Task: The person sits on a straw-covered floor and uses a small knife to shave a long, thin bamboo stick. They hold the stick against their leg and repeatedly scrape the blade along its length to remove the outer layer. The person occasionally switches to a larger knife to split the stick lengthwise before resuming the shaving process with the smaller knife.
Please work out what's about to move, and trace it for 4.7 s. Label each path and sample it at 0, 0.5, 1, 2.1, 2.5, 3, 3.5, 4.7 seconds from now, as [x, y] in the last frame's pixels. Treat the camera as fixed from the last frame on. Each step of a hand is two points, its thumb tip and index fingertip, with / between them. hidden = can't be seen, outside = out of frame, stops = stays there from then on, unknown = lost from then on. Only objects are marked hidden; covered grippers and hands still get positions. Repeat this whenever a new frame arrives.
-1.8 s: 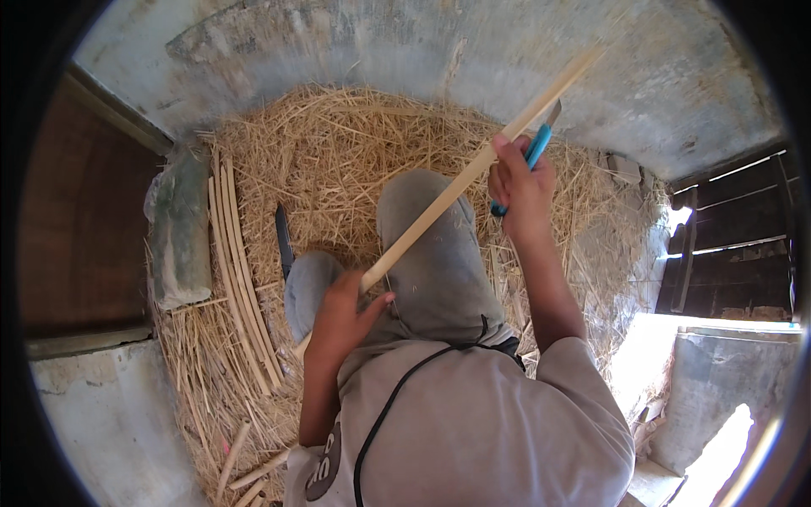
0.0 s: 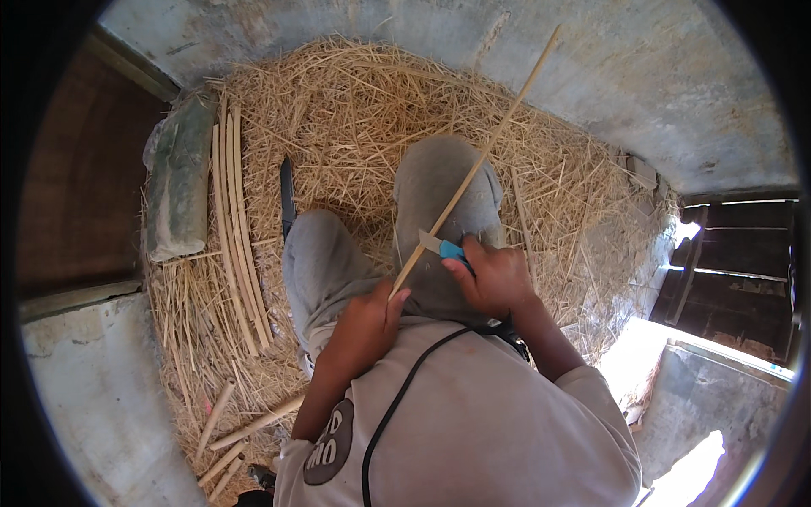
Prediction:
long thin bamboo strip: [459, 195] [456, 227] [471, 213] [467, 222] [461, 223] [439, 265] [407, 265] [443, 231]
small blue utility knife: [455, 253] [484, 245] [468, 247] [470, 249] [459, 259] [492, 240] [505, 232] [480, 234]
left hand: [403, 295]/[393, 301] [392, 317]/[375, 319] [423, 281]/[402, 286] [421, 290]/[401, 295] [409, 307]/[392, 308] [369, 345]/[353, 345] [296, 347]/[285, 347] [431, 259]/[415, 261]
right hand: [445, 267]/[469, 260] [469, 255]/[486, 249] [455, 259]/[478, 257] [459, 262]/[481, 259] [448, 270]/[476, 262] [479, 244]/[492, 254] [496, 234]/[499, 241] [469, 243]/[491, 252]

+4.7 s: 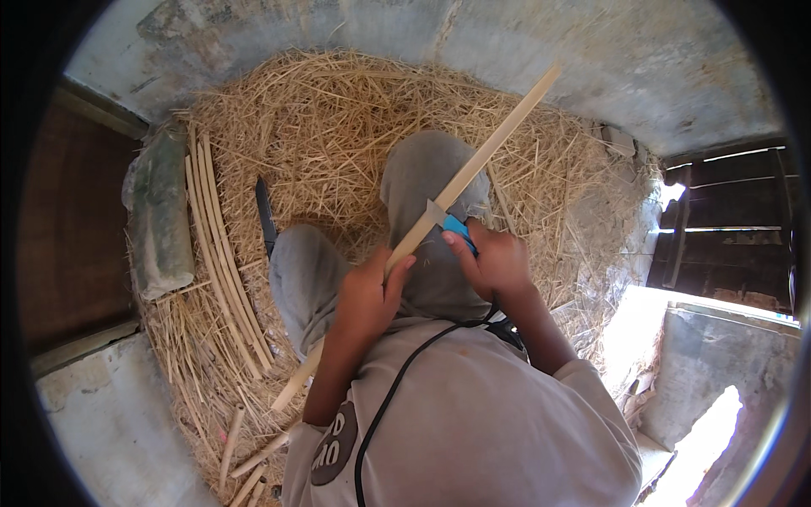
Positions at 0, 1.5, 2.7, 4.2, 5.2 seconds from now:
long thin bamboo strip: [419, 231] [369, 309] [390, 258] [341, 303] [333, 317]
small blue utility knife: [457, 228] [471, 225] [477, 228] [463, 229] [468, 233]
left hand: [410, 260]/[396, 264] [332, 355]/[325, 359] [322, 309]/[315, 329] [300, 341]/[290, 362] [282, 363]/[276, 377]
right hand: [447, 238]/[472, 244] [463, 230]/[479, 243] [470, 232]/[476, 235] [453, 237]/[473, 243] [457, 240]/[476, 243]

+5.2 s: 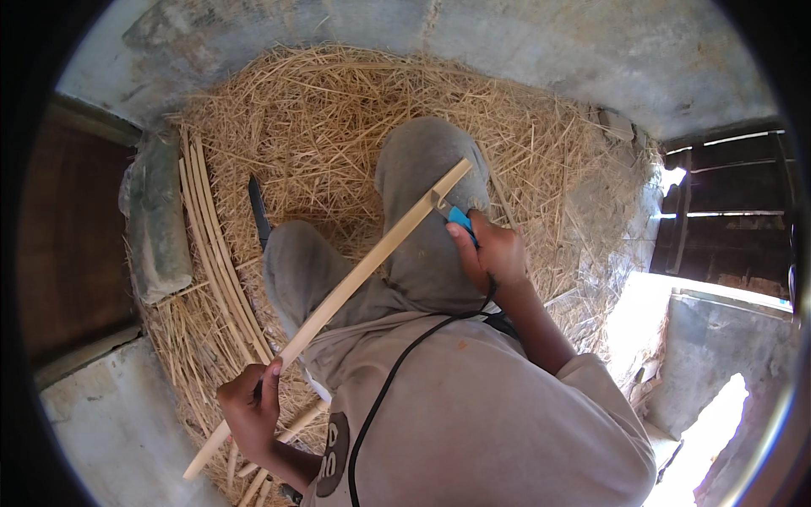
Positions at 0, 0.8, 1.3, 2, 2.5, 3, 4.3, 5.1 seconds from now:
long thin bamboo strip: [324, 312] [272, 253] [469, 185] [403, 207] [416, 208] [409, 228] [363, 304] [393, 233]
small blue utility knife: [460, 221] [522, 201] [548, 153] [441, 213] [441, 214] [452, 213] [473, 209] [476, 196]
left hand: [275, 361]/[270, 374] [245, 316]/[253, 325] [407, 234]/[389, 233] [353, 275]/[339, 287] [379, 268]/[361, 281] [368, 297]/[350, 308] [260, 418]/[263, 431] [410, 230]/[400, 226]
right hand: [448, 228]/[469, 232] [517, 199]/[495, 208] [537, 122]/[510, 133] [436, 227]/[460, 222] [436, 225]/[459, 225] [445, 224]/[466, 225] [469, 216]/[484, 226] [467, 209]/[484, 218]

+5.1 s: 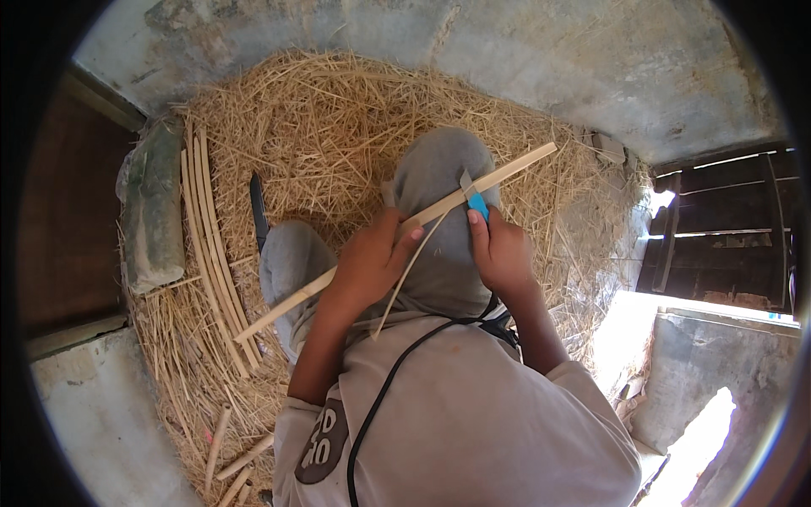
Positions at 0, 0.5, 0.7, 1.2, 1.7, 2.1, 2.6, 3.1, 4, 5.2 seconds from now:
long thin bamboo strip: [398, 234] [358, 283] [352, 300] [241, 333] [409, 212] [427, 172] [419, 183] [399, 167] [444, 116] [460, 145]
small blue utility knife: [478, 204] [466, 214] [474, 215] [518, 199] [523, 170] [572, 89] [580, 78] [509, 197] [492, 182] [451, 225]
left hand: [415, 231]/[404, 229] [374, 273]/[362, 277] [361, 299]/[349, 306] [248, 335]/[248, 344] [415, 212]/[408, 220] [343, 244]/[321, 239] [340, 291]/[338, 310] [345, 275]/[349, 302] [419, 215]/[410, 233] [396, 252]/[391, 276]
right hand: [469, 215]/[484, 226] [454, 226]/[477, 233] [462, 227]/[481, 231] [509, 204]/[497, 217] [495, 151]/[484, 158] [548, 68]/[537, 82] [559, 60]/[558, 68] [479, 204]/[503, 196] [437, 188]/[473, 188] [444, 236]/[463, 227]

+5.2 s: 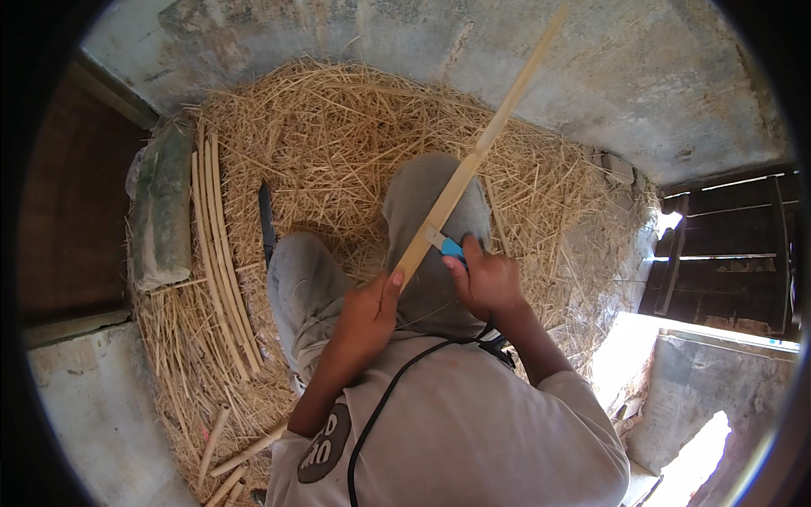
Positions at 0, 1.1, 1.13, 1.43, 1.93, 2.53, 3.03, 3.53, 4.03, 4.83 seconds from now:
long thin bamboo strip: [466, 171] [444, 296] [445, 295] [483, 202] [487, 200] [467, 228] [476, 222] [501, 195] [482, 212] [481, 216]
small blue utility knife: [454, 250] [473, 252] [474, 252] [479, 252] [466, 255] [472, 251] [481, 250] [472, 256] stops
left hand: [398, 275]/[393, 296] [334, 377]/[329, 391] [334, 383]/[328, 396] [403, 311]/[383, 322] [423, 296]/[408, 307] [383, 340]/[370, 345] [382, 332]/[366, 337] [425, 296]/[402, 302] [404, 319]/[382, 323] [396, 324]/[381, 334]
right hand: [446, 260]/[465, 251] [518, 218]/[507, 224] [522, 220]/[508, 226] [472, 260]/[478, 257] [460, 265]/[473, 260] [462, 261]/[476, 259] [471, 259]/[478, 261] [464, 265]/[476, 263] stops

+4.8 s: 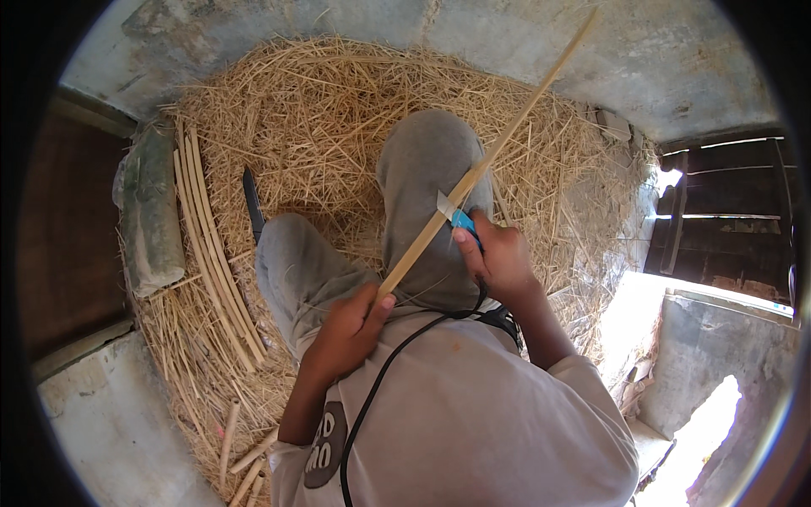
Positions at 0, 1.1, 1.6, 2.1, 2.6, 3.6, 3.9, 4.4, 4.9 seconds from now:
long thin bamboo strip: [473, 175] [463, 183] [472, 169] [453, 185] [468, 162] [461, 173] [451, 187] [457, 180] [465, 180]
left hand: [391, 298]/[376, 310] [379, 311]/[372, 323] [395, 289]/[386, 304] [361, 312]/[355, 326] [392, 283]/[379, 297] [390, 294]/[374, 300] [380, 307]/[366, 309] [380, 305]/[366, 307] [391, 289]/[378, 295]

